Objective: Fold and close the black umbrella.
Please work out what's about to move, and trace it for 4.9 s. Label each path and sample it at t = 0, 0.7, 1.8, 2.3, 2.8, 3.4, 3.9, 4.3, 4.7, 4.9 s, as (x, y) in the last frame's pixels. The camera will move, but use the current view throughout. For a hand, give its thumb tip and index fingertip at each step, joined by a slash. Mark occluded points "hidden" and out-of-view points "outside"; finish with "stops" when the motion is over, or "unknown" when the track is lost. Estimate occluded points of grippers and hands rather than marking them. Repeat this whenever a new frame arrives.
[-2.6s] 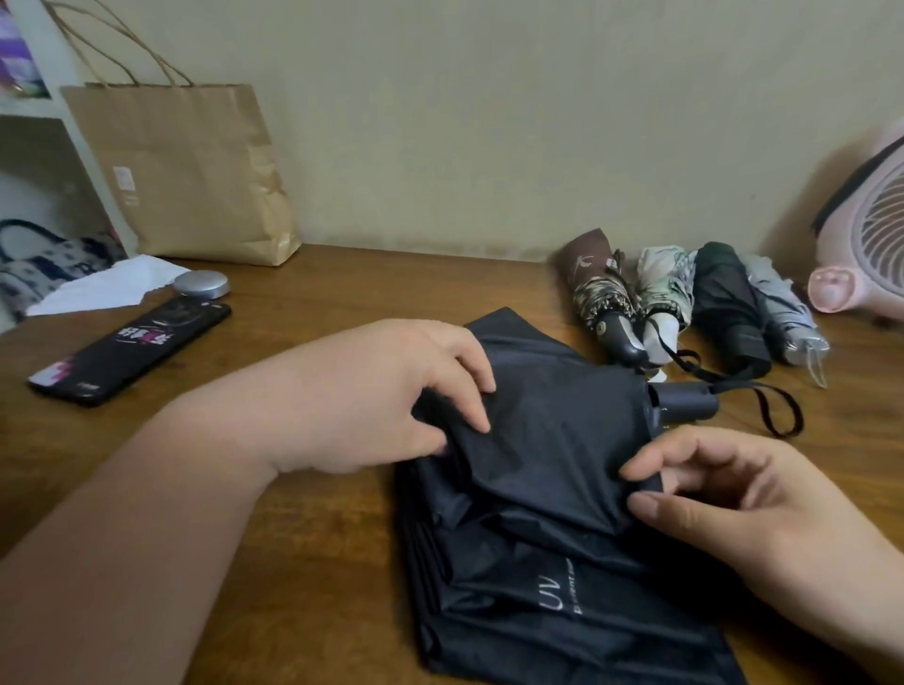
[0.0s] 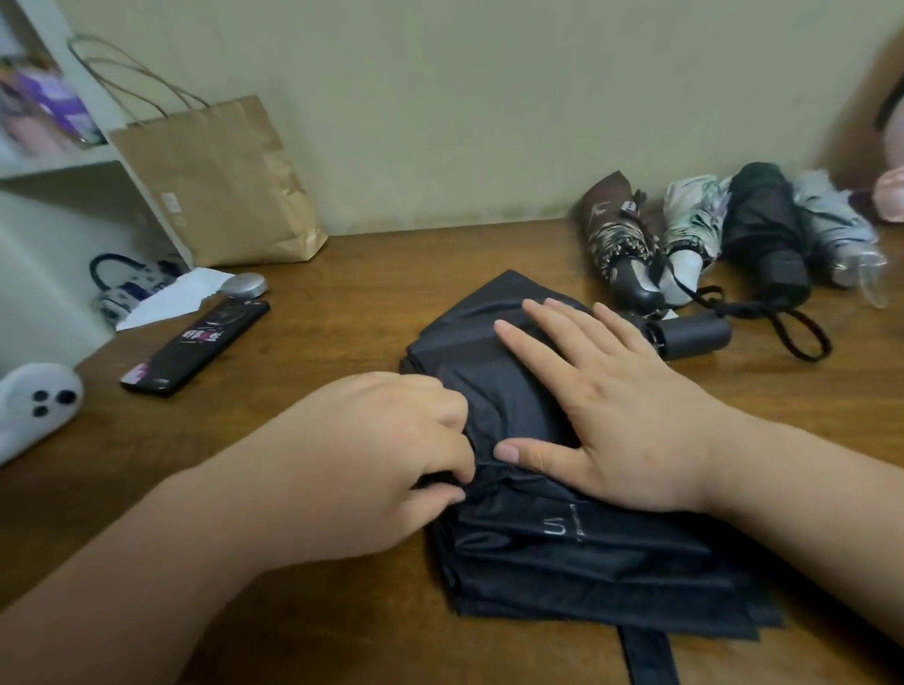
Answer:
black UV umbrella: (530, 438) (533, 438) (522, 443) (573, 399) (605, 413) (514, 339) (572, 399) (544, 415) (559, 416) (554, 422)
left hand: (476, 496)/(473, 500) (505, 417)/(471, 453) (507, 306)/(474, 324) (588, 404)/(609, 314) (605, 426)/(626, 327) (613, 460)/(633, 378) (550, 426)/(575, 418) (464, 318)/(462, 314) (475, 315)/(469, 325) (474, 295)/(462, 363)
right hand: (500, 447)/(502, 317) (502, 501)/(494, 325) (511, 479)/(546, 386) (579, 401)/(591, 426) (518, 279)/(539, 276) (544, 179)/(532, 138) (610, 312)/(604, 271) (610, 343)/(611, 298) (600, 320)/(616, 287) (593, 321)/(602, 306)

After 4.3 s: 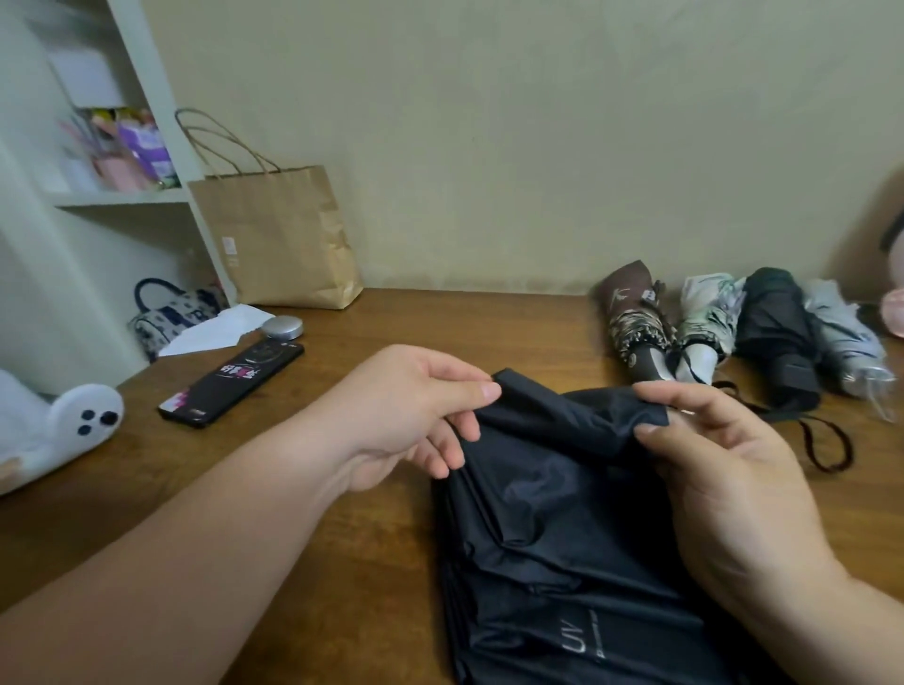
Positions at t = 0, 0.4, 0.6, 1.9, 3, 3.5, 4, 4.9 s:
black UV umbrella: (565, 494) (581, 499) (576, 504) (563, 506) (637, 534) (739, 496) (706, 498) (618, 533)
left hand: (497, 393)/(493, 387) (508, 391)/(502, 400) (512, 376)/(492, 435) (589, 444)/(578, 386) (600, 537)/(605, 465) (718, 483)/(721, 427) (661, 489)/(687, 453) (605, 522)/(618, 493)
right hand: (631, 432)/(635, 392) (623, 411)/(641, 384) (616, 410)/(626, 398) (629, 477)/(583, 430) (744, 430)/(744, 372) unknown

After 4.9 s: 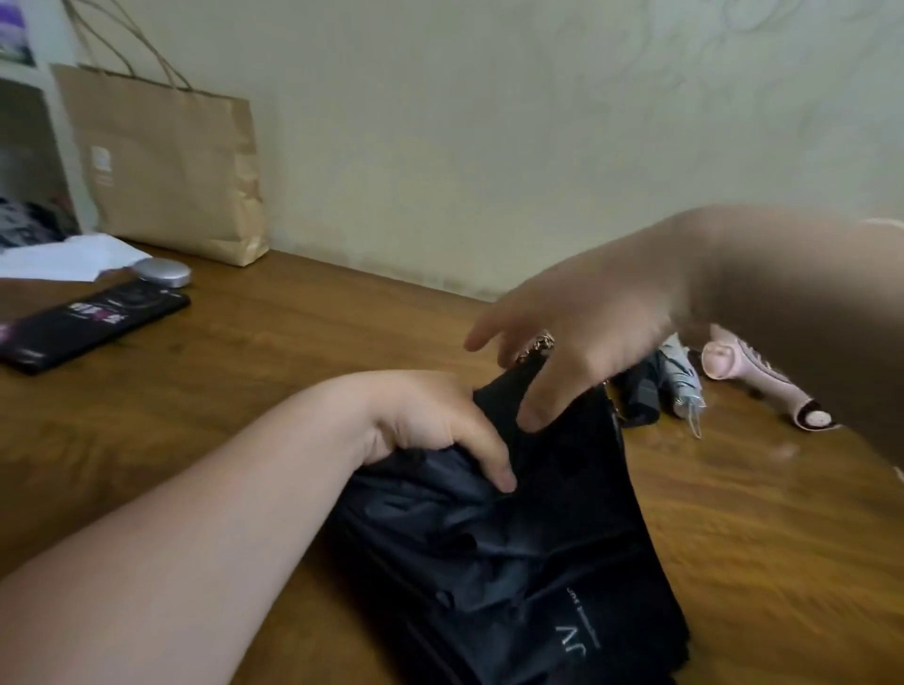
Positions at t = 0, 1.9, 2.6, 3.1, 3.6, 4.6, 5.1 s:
black UV umbrella: (516, 508) (584, 432) (559, 448) (554, 449) (592, 457) (526, 378) (568, 380)
left hand: (505, 499)/(514, 477) (542, 426)/(530, 405) unknown
right hand: (521, 433)/(460, 362) (614, 490)/(640, 493) (577, 478)/(565, 441) (605, 477)/(594, 460) (632, 502)/(625, 478) (523, 400)/(542, 443) (597, 418)/(609, 443)

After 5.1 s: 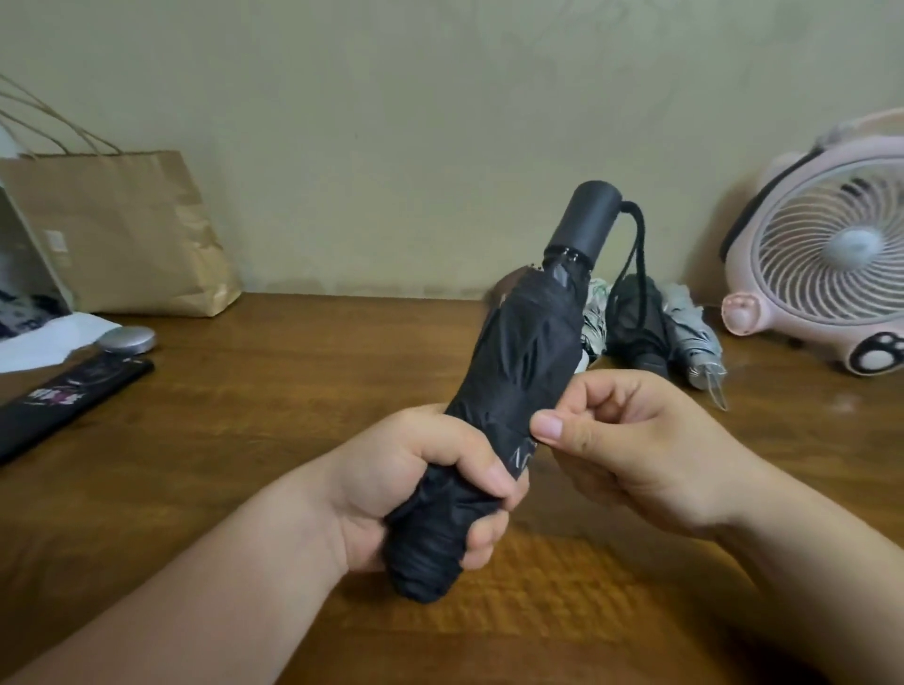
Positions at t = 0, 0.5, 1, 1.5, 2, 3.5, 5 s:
black UV umbrella: (506, 388) (498, 383) (497, 370) (481, 384) (484, 399) (498, 439) (493, 419)
left hand: (514, 496)/(518, 476) (517, 493)/(487, 494) (469, 424)/(447, 405) (480, 483)/(466, 457) (491, 489)/(493, 470) (537, 511)/(538, 480) (549, 437)/(548, 443)
right hand: (538, 432)/(574, 454) (594, 336)/(603, 407) (455, 452)/(507, 424) (481, 442)/(516, 486) (579, 430)/(601, 466) (516, 427)/(535, 471) (493, 437)/(547, 439)

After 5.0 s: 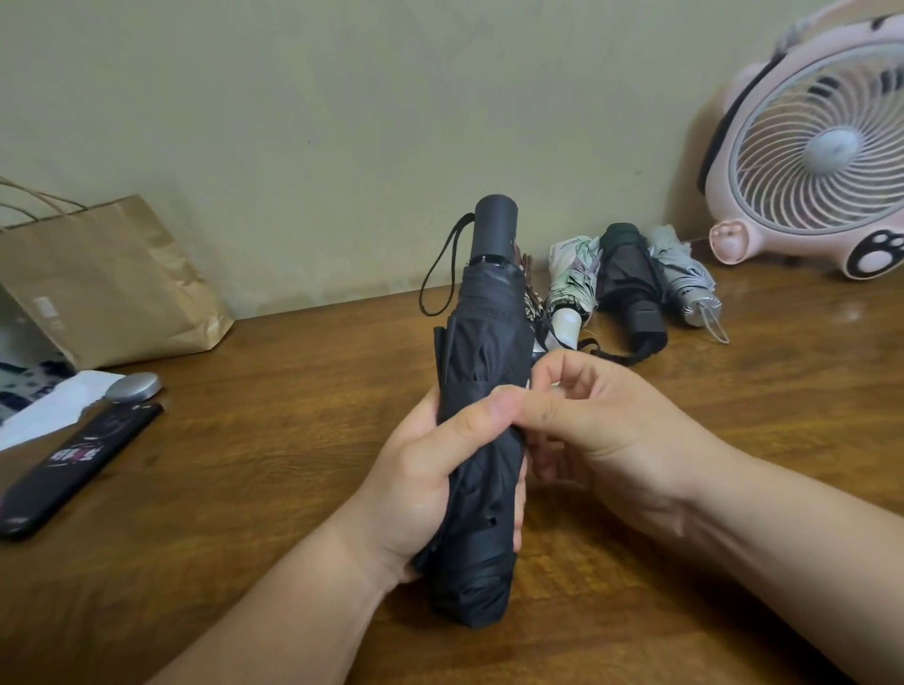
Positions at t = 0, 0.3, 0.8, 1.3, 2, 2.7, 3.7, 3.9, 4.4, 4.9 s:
black UV umbrella: (480, 395) (487, 409) (471, 475) (439, 348) (345, 406) (361, 411) (400, 310) (428, 303) (439, 299) (434, 296)
brown patterned umbrella: (533, 299) (533, 299) (533, 299) (533, 299) (533, 299) (533, 299) (533, 299) (499, 291) (491, 294) (475, 286)
white and green floral umbrella: (572, 290) (572, 290) (572, 290) (572, 290) (572, 290) (572, 290) (572, 290) (572, 290) (572, 290) (564, 248)
left hand: (533, 403)/(540, 409) (519, 368)/(565, 424) (511, 467)/(535, 507) (387, 307)/(433, 319) (357, 348)/(385, 315) (349, 302)/(371, 341) (437, 332)/(390, 295) (450, 320)/(415, 294) (461, 378)/(466, 316) (492, 372)/(467, 307)
right hand: (482, 413)/(538, 405) (516, 344)/(546, 405) (546, 357)/(556, 303) (469, 421)/(494, 416) (401, 564)/(373, 517) (418, 536)/(433, 505) (473, 310)/(491, 316) (493, 302)/(506, 269) (486, 355)/(487, 278) (481, 285)/(502, 269)

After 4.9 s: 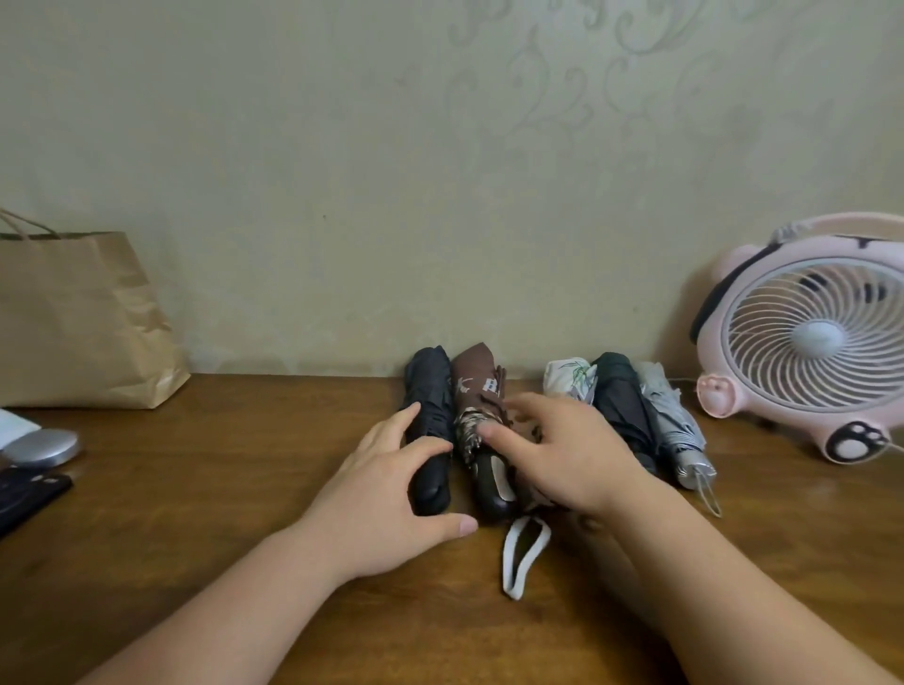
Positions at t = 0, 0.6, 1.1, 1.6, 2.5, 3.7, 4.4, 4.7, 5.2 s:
black UV umbrella: (431, 421) (423, 404) (423, 404) (423, 404) (391, 424) (390, 406) (390, 406) (386, 416) (386, 406)
white and green floral umbrella: (568, 384) (522, 409) (479, 424) stops
dark green-black umbrella: (624, 410) (624, 410) (611, 380) (546, 403) (518, 406) (521, 418) stops
light grey umbrella: (674, 424) (674, 424) (674, 424) (674, 424) (674, 424) (674, 424) (542, 404) (541, 403) (539, 396)
left hand: (481, 521)/(461, 430) (502, 509)/(500, 442) (501, 510)/(501, 447) (497, 512)/(496, 450) (455, 505)/(416, 395) (450, 531)/(424, 424) (448, 531)/(431, 404) (436, 539)/(425, 408) (456, 527)/(438, 402)
right hand: (483, 417)/(502, 394) (517, 435)/(526, 405) (571, 394)/(604, 393) (553, 449)/(560, 422) (515, 442)/(529, 395) (565, 417)/(597, 374) (548, 432)/(544, 414) (509, 515)/(529, 395) (509, 514)/(520, 395)

